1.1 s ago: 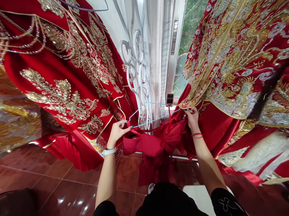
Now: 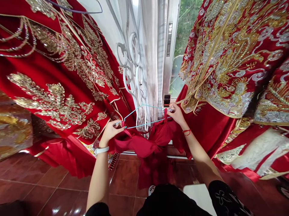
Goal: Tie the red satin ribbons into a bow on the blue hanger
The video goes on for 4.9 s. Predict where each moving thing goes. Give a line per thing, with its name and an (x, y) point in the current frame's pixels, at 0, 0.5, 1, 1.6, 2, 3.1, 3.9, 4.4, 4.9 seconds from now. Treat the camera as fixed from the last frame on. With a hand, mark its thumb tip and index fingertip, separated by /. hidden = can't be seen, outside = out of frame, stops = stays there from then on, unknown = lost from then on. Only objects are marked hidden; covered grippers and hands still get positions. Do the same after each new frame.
left hand: (126, 127)/(123, 126) (127, 127)/(124, 126) (120, 132)/(114, 124) (112, 138)/(113, 137) (111, 132)/(110, 131) (114, 126)/(120, 125) (115, 125)/(120, 125) stops
right hand: (167, 112)/(170, 110) (168, 113)/(165, 111) (170, 113)/(165, 109) (145, 132)/(138, 125) (145, 132)/(137, 126) (134, 127)/(132, 123) (126, 130)/(122, 125) (123, 126)/(120, 126) (120, 126)/(121, 124)

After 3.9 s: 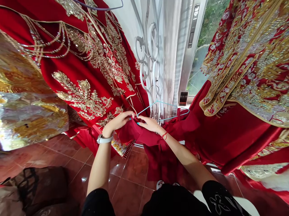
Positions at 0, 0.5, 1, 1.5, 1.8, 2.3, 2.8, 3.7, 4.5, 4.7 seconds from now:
red satin dress with ribbon straps: (161, 146) (161, 146) (161, 146) (160, 146) (160, 146) (162, 147) (163, 146) (166, 143) (168, 142) (168, 142)
left hand: (130, 119)/(134, 120) (131, 120)/(135, 120) (131, 120)/(134, 121) (132, 121)/(133, 122) (133, 120)/(134, 121) (135, 118)/(141, 117) (142, 118)/(140, 115) (182, 110)/(184, 105) (182, 107)/(183, 106) (179, 108)/(182, 107)
right hand: (139, 125)/(136, 119) (136, 121)/(134, 121) (134, 120)/(135, 119) (134, 121)/(133, 120) (135, 118)/(136, 118) (139, 121)/(138, 121) (165, 116)/(162, 112) (195, 110)/(190, 108) (184, 104)/(181, 102) (181, 108)/(179, 104)

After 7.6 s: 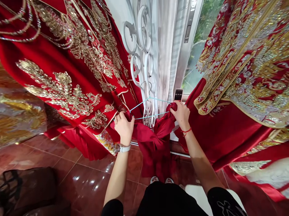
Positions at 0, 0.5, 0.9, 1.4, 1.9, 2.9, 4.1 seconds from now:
light blue wire hanger: (150, 108) (150, 108) (150, 109) (150, 109) (146, 108) (169, 86) (144, 102)
red satin dress with ribbon straps: (154, 140) (154, 142) (155, 144) (155, 143) (153, 143) (156, 148) (159, 145)
left hand: (131, 117)/(124, 113) (125, 120)/(123, 114) (129, 119)/(123, 114) (125, 116)/(124, 115) (112, 122)/(115, 118) (130, 136)/(132, 137) (133, 110)/(136, 116)
right hand: (172, 108)/(173, 103) (173, 109)/(173, 104) (175, 109)/(174, 105) (177, 109)/(176, 105) (176, 107)/(172, 106) (179, 112)/(174, 111) (180, 106)/(174, 104)

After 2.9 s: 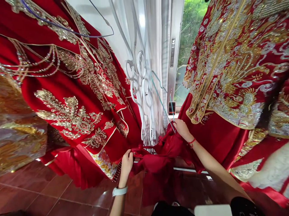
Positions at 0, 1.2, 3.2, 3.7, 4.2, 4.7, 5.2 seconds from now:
light blue wire hanger: (163, 101) (143, 117) (148, 123) (153, 124) (156, 123) (147, 126) (147, 126)
red satin dress with ribbon straps: (158, 163) (161, 158) (162, 159) (163, 161) (163, 169) (161, 173) (162, 174)
left hand: (131, 153)/(133, 153) (134, 125)/(136, 130) unknown
right hand: (175, 124)/(171, 123) (175, 118)/(169, 117) (174, 119)/(170, 119) (185, 131)/(183, 132) (181, 153)/(177, 154) (185, 151)/(182, 152) (181, 148)/(176, 148)

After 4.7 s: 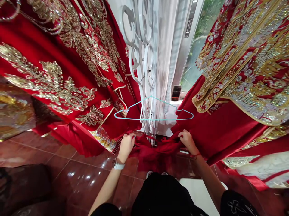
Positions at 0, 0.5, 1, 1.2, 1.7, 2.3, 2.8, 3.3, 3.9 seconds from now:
red satin dress with ribbon straps: (156, 152) (156, 154) (157, 156) (157, 159) (158, 158) (158, 154) (158, 154) (160, 161) (163, 158)
right hand: (181, 137)/(178, 137) (179, 134)/(173, 133) (177, 132)/(172, 131) (177, 131)/(172, 130) (178, 133)/(173, 133) (180, 134)/(175, 134) (179, 136)/(174, 136) (173, 135)/(168, 135) (174, 134)/(170, 131)

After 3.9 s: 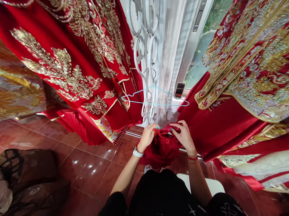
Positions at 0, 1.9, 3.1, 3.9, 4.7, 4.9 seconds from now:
red satin dress with ribbon straps: (160, 150) (147, 141) (151, 142) (157, 139) (155, 139) (154, 138)
left hand: (155, 129)/(160, 130) (127, 129)/(124, 123) (135, 112)/(136, 109) (132, 108)/(132, 109) stops

